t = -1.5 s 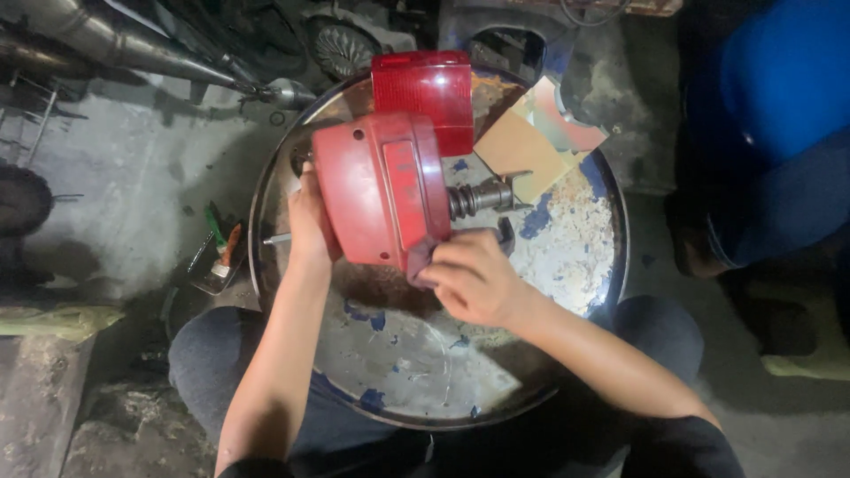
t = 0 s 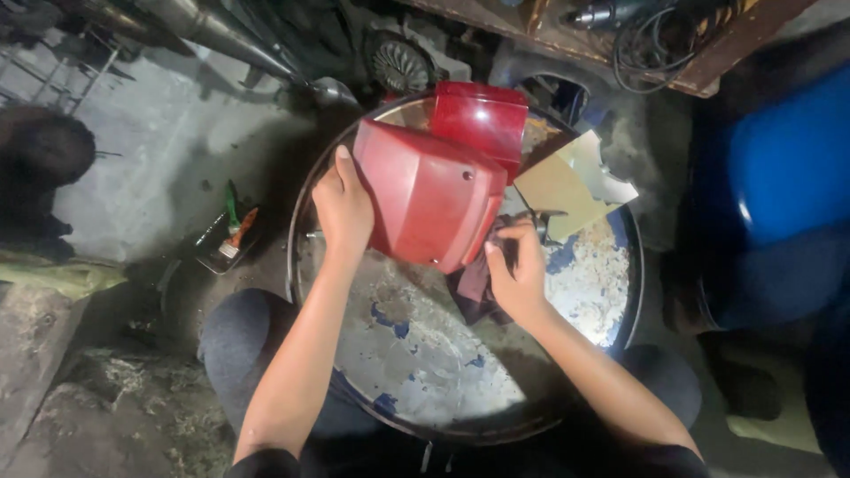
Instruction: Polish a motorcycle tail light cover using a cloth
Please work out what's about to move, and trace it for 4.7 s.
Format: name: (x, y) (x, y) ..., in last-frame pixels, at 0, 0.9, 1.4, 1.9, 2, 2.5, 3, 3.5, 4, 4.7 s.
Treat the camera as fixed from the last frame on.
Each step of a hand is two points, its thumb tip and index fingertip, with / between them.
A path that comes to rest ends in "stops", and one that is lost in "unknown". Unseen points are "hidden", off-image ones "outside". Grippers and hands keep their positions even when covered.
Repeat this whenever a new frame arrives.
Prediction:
faded red tail light cover: (428, 197) (458, 211) (453, 216) (445, 221) (442, 215) (440, 216) (439, 221) (435, 221) (433, 224) (415, 208)
dark purple cloth: (478, 284) (507, 281) (504, 282) (508, 282) (506, 281) (505, 284) (502, 286) (500, 280) (502, 285) (477, 287)
left hand: (343, 153)/(365, 187) (373, 169)/(392, 197) (372, 172)/(391, 199) (360, 174)/(388, 205) (358, 171)/(386, 201) (355, 172)/(382, 206) (358, 174)/(382, 205) (355, 176)/(378, 209) (352, 179)/(376, 214) (332, 175)/(361, 204)
right hand: (497, 236)/(504, 231) (537, 223)/(542, 218) (536, 216)/(543, 212) (524, 225)/(534, 209) (521, 228)/(532, 214) (519, 231)/(530, 220) (517, 238)/(521, 229) (511, 242)/(514, 233) (508, 244)/(523, 227) (488, 268)/(491, 257)

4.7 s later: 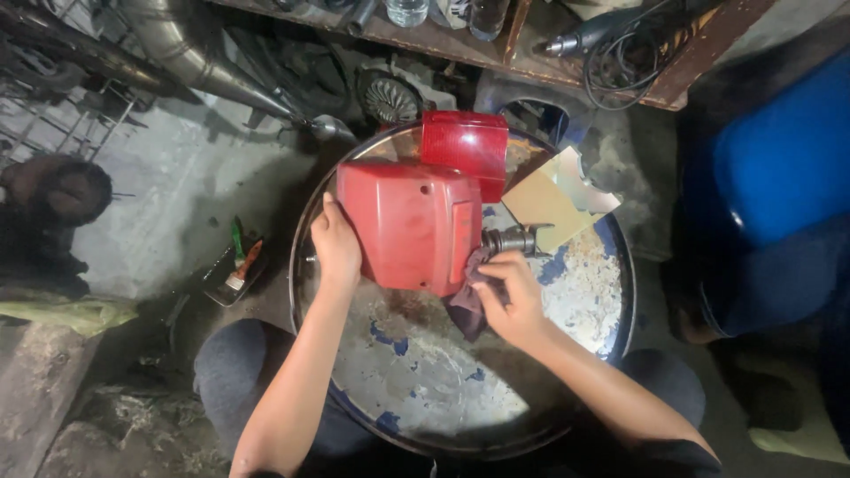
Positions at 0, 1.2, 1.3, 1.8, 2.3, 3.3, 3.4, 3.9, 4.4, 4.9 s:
faded red tail light cover: (408, 227) (443, 251) (439, 248) (440, 245) (436, 241) (428, 230) (437, 233) (414, 218) (422, 226) (435, 240)
dark purple cloth: (469, 297) (511, 300) (508, 295) (507, 298) (505, 294) (492, 299) (498, 298) (475, 298) (480, 296) (500, 293)
left hand: (329, 199)/(357, 226) (364, 204)/(389, 234) (363, 205)/(386, 233) (363, 202)/(387, 227) (352, 197)/(377, 229) (349, 192)/(374, 226) (361, 194)/(380, 227) (334, 187)/(365, 220) (342, 191)/(368, 219) (359, 194)/(382, 228)
right hand: (479, 279)/(481, 268) (520, 244)/(521, 235) (518, 248)/(521, 238) (520, 255)/(519, 245) (523, 247)/(522, 237) (504, 251)/(507, 241) (517, 242)/(521, 232) (487, 262)/(489, 252) (491, 256)/(498, 246) (518, 238)/(520, 227)

